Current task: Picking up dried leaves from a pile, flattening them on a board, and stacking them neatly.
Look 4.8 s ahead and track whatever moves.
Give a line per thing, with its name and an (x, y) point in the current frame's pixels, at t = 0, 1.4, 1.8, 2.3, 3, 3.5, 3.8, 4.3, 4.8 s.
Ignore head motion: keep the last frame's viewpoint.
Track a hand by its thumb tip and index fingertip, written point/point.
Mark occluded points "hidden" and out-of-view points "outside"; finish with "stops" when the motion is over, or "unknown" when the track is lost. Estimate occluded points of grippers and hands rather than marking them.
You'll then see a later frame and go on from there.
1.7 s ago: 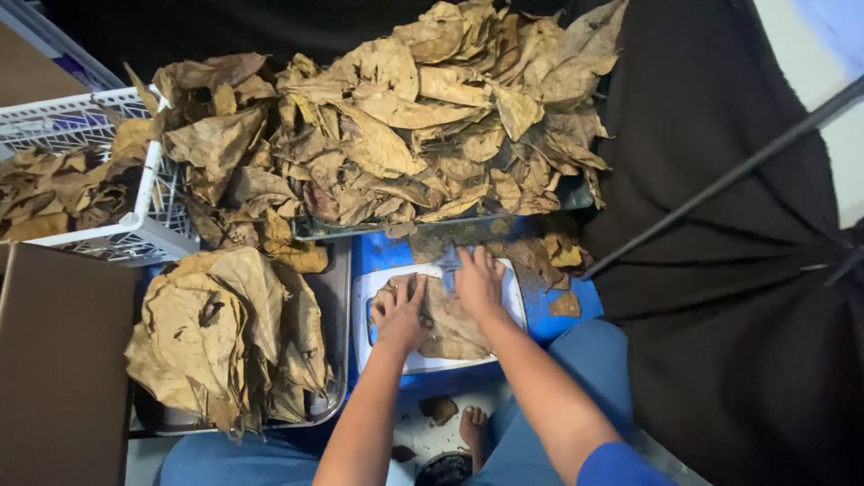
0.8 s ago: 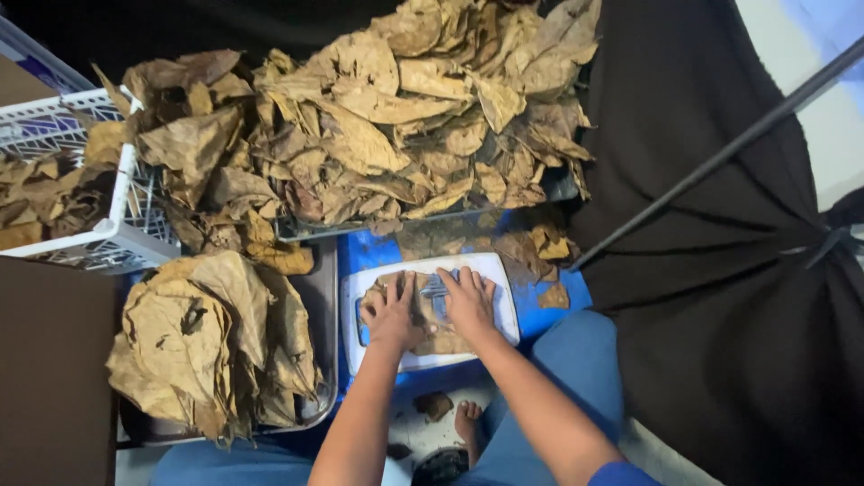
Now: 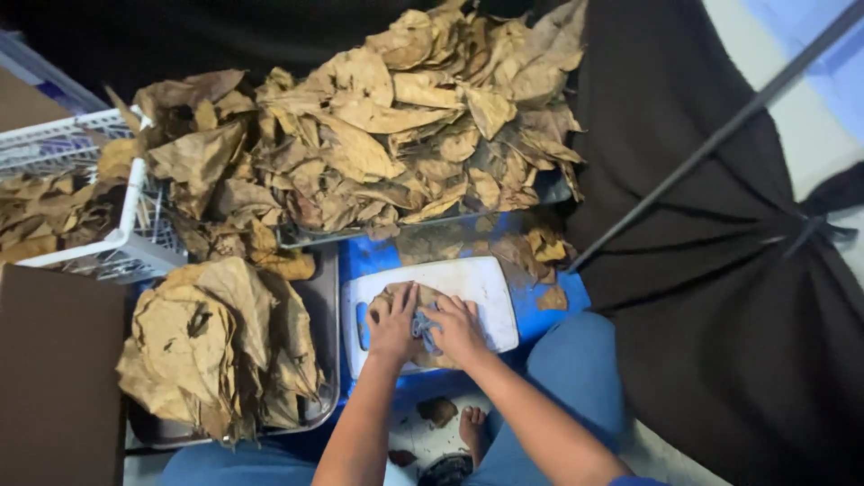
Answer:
blue-gray cloth: (425, 328) (403, 316) (397, 267) (406, 339) (385, 268) (461, 290) (473, 293) stops
large gray-brown dried leaf: (421, 319) (418, 342) (417, 336) (414, 323) (416, 336) (433, 331) (424, 339) (435, 350) (405, 297)
left hand: (422, 342)/(416, 287) (398, 336)/(389, 288) (408, 329)/(387, 304) (397, 331)/(385, 296) (408, 329)/(364, 295) (394, 333)/(374, 309) (388, 327)/(381, 323) (401, 320)/(413, 309) (369, 308)/(380, 284)
right hand: (432, 330)/(422, 313) (412, 316)/(401, 299) (403, 280)/(412, 263) (415, 341)/(407, 324) (397, 281)/(396, 262) (467, 292)/(481, 268) (422, 328)/(416, 296) (430, 317)/(428, 322) (438, 307)/(416, 292)

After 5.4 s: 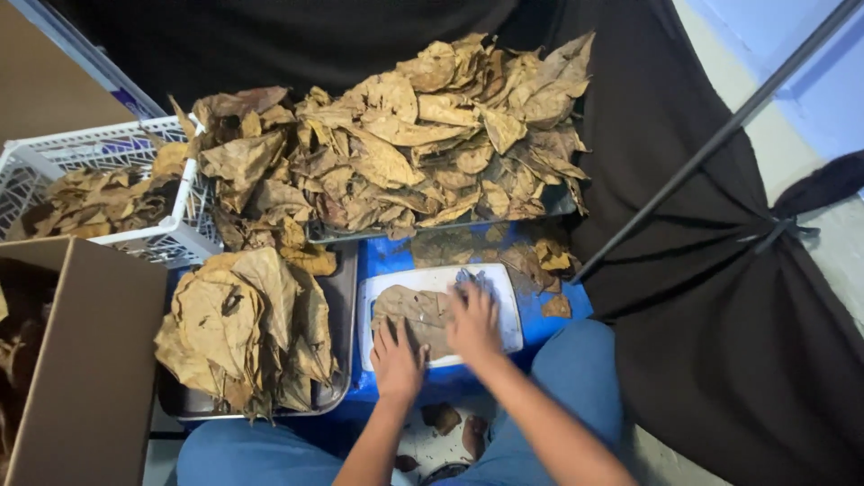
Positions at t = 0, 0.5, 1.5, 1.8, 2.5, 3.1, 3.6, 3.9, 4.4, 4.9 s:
blue-gray cloth: (471, 285) (479, 303) (423, 318) (414, 280) (429, 349) (420, 296) (447, 274) (443, 329) (446, 325) (439, 338)
large gray-brown dried leaf: (417, 319) (429, 322) (418, 324) (424, 331) (432, 315) (430, 333) (439, 328) (440, 317) (439, 318) (437, 327)
left hand: (425, 348)/(398, 320) (441, 345)/(421, 307) (435, 346)/(406, 303) (439, 344)/(406, 306) (425, 352)/(423, 310) (437, 358)/(407, 310) (438, 354)/(400, 314) (425, 336)/(399, 310) (408, 311)/(408, 299) (408, 319)/(408, 307)
right hand: (454, 320)/(449, 286) (477, 316)/(479, 291) (434, 340)/(419, 303) (424, 303)/(412, 273) (432, 370)/(429, 339) (420, 311)/(416, 284) (452, 285)/(443, 258) (452, 341)/(433, 324) (450, 340)/(432, 323) (429, 360)/(433, 326)

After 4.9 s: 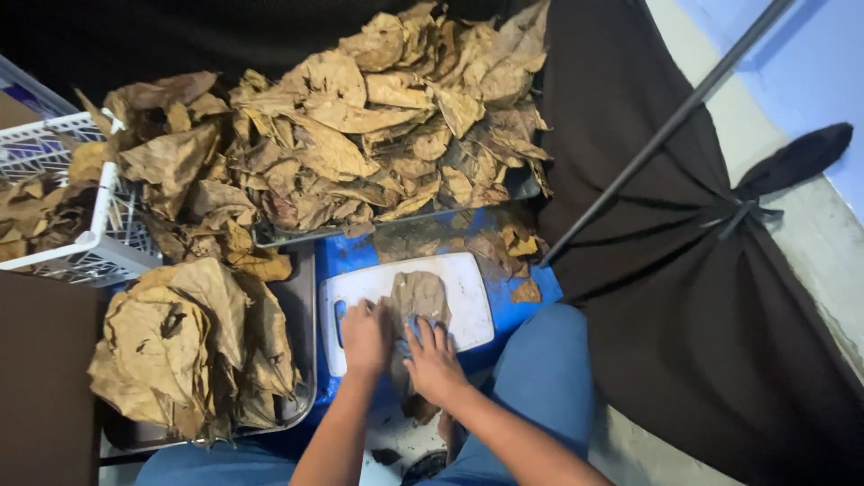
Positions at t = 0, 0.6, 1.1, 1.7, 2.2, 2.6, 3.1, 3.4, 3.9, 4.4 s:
blue-gray cloth: (416, 337) (396, 349) (403, 348) (420, 269) (396, 316) (398, 314) (384, 283) (399, 271) (395, 339) (388, 319)
large gray-brown dried leaf: (413, 324) (415, 320) (416, 313) (413, 320) (414, 300) (418, 299) (418, 306) (415, 310) (413, 299) (416, 295)
left hand: (383, 318)/(382, 305) (394, 372)/(387, 317) (407, 370)/(389, 313) (412, 343)/(391, 306) (392, 345)/(396, 332) (391, 350)/(397, 334) (394, 352)/(397, 322) (391, 353)/(390, 317) (386, 356)/(381, 310) (394, 354)/(372, 310)
right hand: (408, 359)/(409, 323) (409, 369)/(388, 351) (419, 354)/(392, 336) (425, 293)/(417, 261) (401, 328)/(392, 315) (400, 330)/(389, 307) (385, 293)/(379, 267) (401, 288)/(389, 270) (405, 355)/(393, 338) (392, 330)/(379, 305)

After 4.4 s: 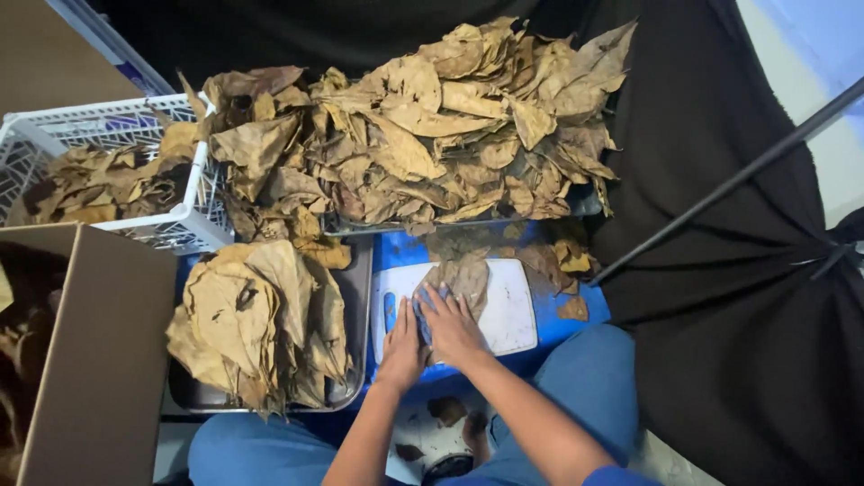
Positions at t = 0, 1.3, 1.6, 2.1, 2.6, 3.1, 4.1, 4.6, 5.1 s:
blue-gray cloth: (427, 315) (443, 275) (450, 264) (437, 324) (451, 263) (435, 333) (444, 269) (443, 330) (465, 259)
large gray-brown dried leaf: (455, 294) (448, 314) (445, 310) (454, 295) (448, 311) (454, 294) (447, 306) (455, 293) (448, 302)
left hand: (427, 350)/(410, 304) (433, 346)/(434, 312) (432, 346)/(432, 313) (434, 347)/(427, 317) (440, 345)/(428, 309) (429, 347)/(425, 306) (438, 341)/(441, 316) (436, 351)/(436, 309) (446, 349)/(436, 305)
right hand: (430, 325)/(419, 300) (441, 292)/(433, 268) (452, 280)/(443, 260) (439, 338)/(431, 312) (450, 279)/(449, 257) (438, 354)/(426, 329) (449, 278)/(440, 257) (446, 346)/(441, 318) (457, 269)/(464, 248)

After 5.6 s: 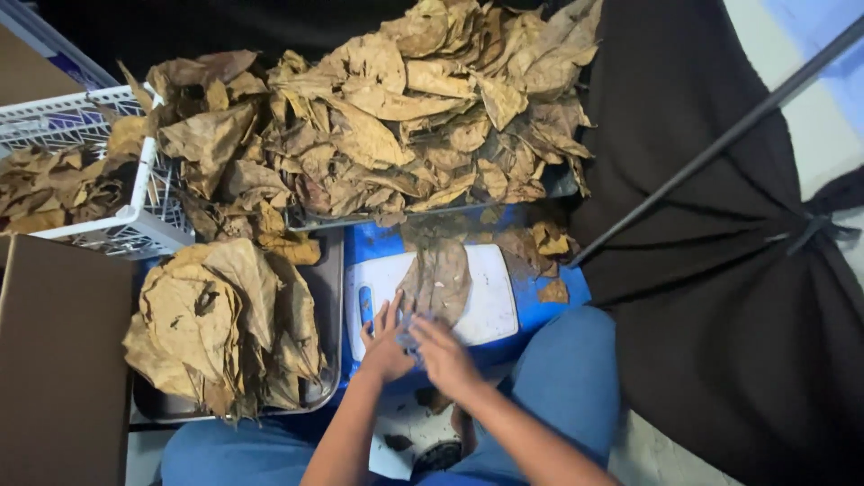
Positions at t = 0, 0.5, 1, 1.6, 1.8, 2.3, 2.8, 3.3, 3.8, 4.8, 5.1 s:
blue-gray cloth: (413, 335) (422, 314) (440, 244) (490, 285) stops
large gray-brown dried leaf: (435, 286) (439, 278) (433, 300) (437, 284) (439, 286) (372, 289) (136, 303) (176, 351) stops
small tan dried leaf: hidden hidden hidden hidden hidden hidden hidden hidden hidden (439, 7) (443, 36)
left hand: (413, 353)/(413, 306) (420, 353)/(401, 290) (430, 361)/(424, 305) (426, 345)/(432, 335) (430, 350)/(434, 340) (418, 350)/(403, 325) (418, 353)/(403, 310) (419, 336)/(406, 312) (425, 326)/(415, 288) stops
right hand: (425, 342)/(412, 325) (419, 320)/(419, 290) (433, 258)/(437, 239) (461, 336)/(449, 297) (442, 342)/(416, 300) (381, 309)/(354, 281) (176, 329)/(101, 331) (296, 244)/(268, 243) (429, 36)/(428, 35) (433, 37)/(416, 4) (470, 51)/(444, 16)

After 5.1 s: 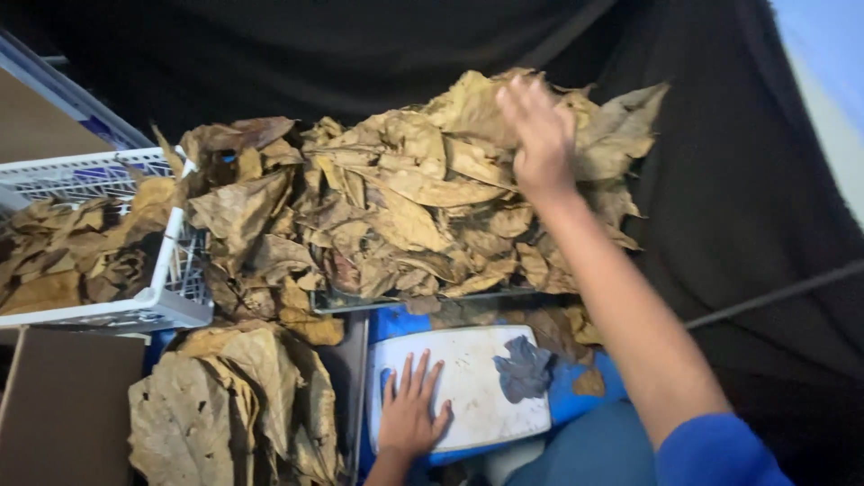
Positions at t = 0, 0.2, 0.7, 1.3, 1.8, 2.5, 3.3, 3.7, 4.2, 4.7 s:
blue-gray cloth: (522, 369) (522, 369) (522, 369) (522, 369) (522, 369) (522, 369) (524, 370) (516, 384) (455, 443) (456, 379)
small tan dried leaf: (497, 115) (477, 256) (452, 398) (458, 412) (453, 414) (448, 409) (454, 411) (447, 407) (449, 405) (444, 412)
left hand: (447, 405)/(438, 361) (444, 411)/(437, 365) (427, 413)/(434, 393) (442, 425)/(442, 415) (442, 410)/(436, 401) (440, 398)/(438, 378) (451, 432)/(430, 380) (445, 426)/(436, 384) (428, 430)/(435, 380) (450, 450)/(433, 390)
right hand: (524, 131)/(501, 96) (490, 242)/(479, 244) (471, 415)/(443, 402) (470, 433)/(442, 419) (472, 424)/(449, 419) (474, 415)/(446, 416) (507, 393)/(498, 363) (509, 388)/(499, 362) (458, 459)/(440, 421) (461, 401)/(446, 359)

